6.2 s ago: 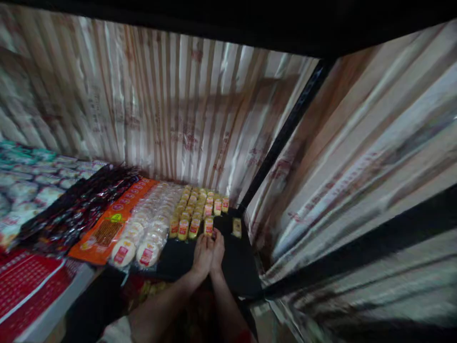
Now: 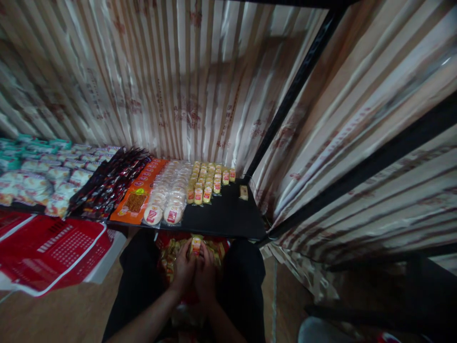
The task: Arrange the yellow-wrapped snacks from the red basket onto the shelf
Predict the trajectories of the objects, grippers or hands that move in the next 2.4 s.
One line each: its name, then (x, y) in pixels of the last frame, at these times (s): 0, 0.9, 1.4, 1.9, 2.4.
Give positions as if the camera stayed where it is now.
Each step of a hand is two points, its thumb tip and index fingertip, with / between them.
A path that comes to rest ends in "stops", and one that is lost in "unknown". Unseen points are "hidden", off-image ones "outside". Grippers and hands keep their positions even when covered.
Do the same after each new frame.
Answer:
yellow-wrapped snack with red label: (196, 246) (217, 220) (222, 209) (222, 198) (219, 192)
left hand: (191, 252)/(193, 240) (213, 226)/(213, 216) (216, 213)/(217, 207) (219, 202)/(220, 197) (225, 200)/(224, 192)
right hand: (201, 258)/(199, 244) (222, 231)/(220, 219) (225, 220)/(225, 209) (223, 206)/(223, 198) (221, 201)/(221, 192)

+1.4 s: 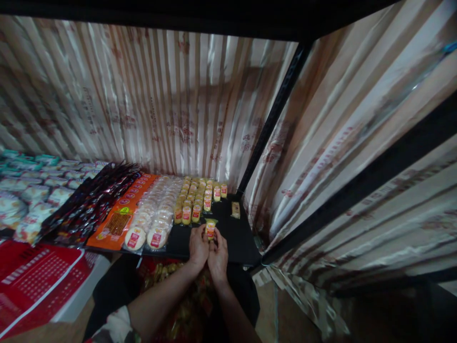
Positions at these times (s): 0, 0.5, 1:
yellow-wrapped snack with red label: (210, 230) (211, 216) (208, 209)
left hand: (204, 234)/(205, 227) (207, 222)/(208, 216) (214, 219)/(214, 209)
right hand: (213, 243)/(213, 229) (211, 226)/(212, 216) (211, 219)/(211, 210)

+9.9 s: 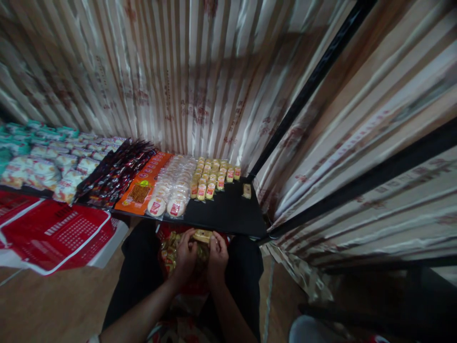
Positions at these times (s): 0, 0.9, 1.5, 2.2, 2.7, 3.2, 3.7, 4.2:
yellow-wrapped snack with red label: (203, 236) (212, 229) (221, 217) (224, 199) (222, 191) stops
left hand: (192, 244)/(195, 232) (206, 234)/(206, 232) (214, 223)/(216, 223) (220, 214)/(225, 204) (222, 203)/(225, 196) (221, 199)/(223, 194) stops
right hand: (214, 237)/(213, 234) (223, 228)/(225, 220) (221, 223)/(222, 218) (225, 203)/(226, 199) (225, 195)/(225, 191) stops

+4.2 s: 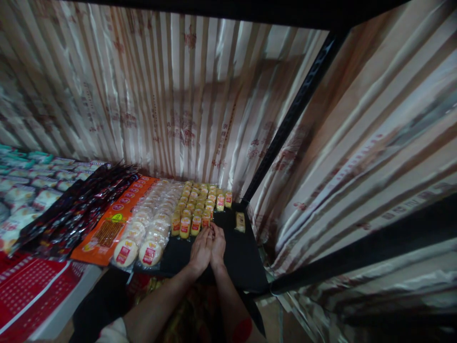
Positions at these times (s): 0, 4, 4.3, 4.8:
left hand: (210, 236)/(212, 229) (174, 305)/(179, 291) (175, 314)/(178, 295) (179, 313)/(183, 300)

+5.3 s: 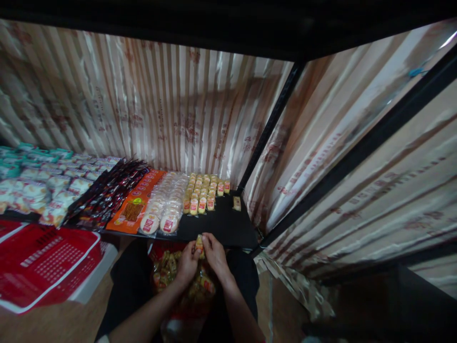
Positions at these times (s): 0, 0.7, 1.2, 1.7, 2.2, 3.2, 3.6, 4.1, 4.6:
yellow-wrapped snack with red label: (199, 245) (207, 230) (214, 222) (214, 214) (213, 208) stops
left hand: (198, 250)/(200, 245) (204, 236)/(204, 232) (210, 229)/(211, 224) (210, 224)/(209, 217) (210, 219)/(210, 212) (209, 217)/(212, 214) (209, 216)/(210, 212) (209, 216)/(211, 213) (209, 223)/(211, 219)
right hand: (204, 237)/(201, 236) (210, 239)/(208, 232) (215, 230)/(215, 225) (216, 220)/(215, 217) (215, 213)/(215, 211) (213, 213)/(213, 207) (212, 213)/(213, 207) (213, 213)/(215, 208) (212, 226)/(211, 216)

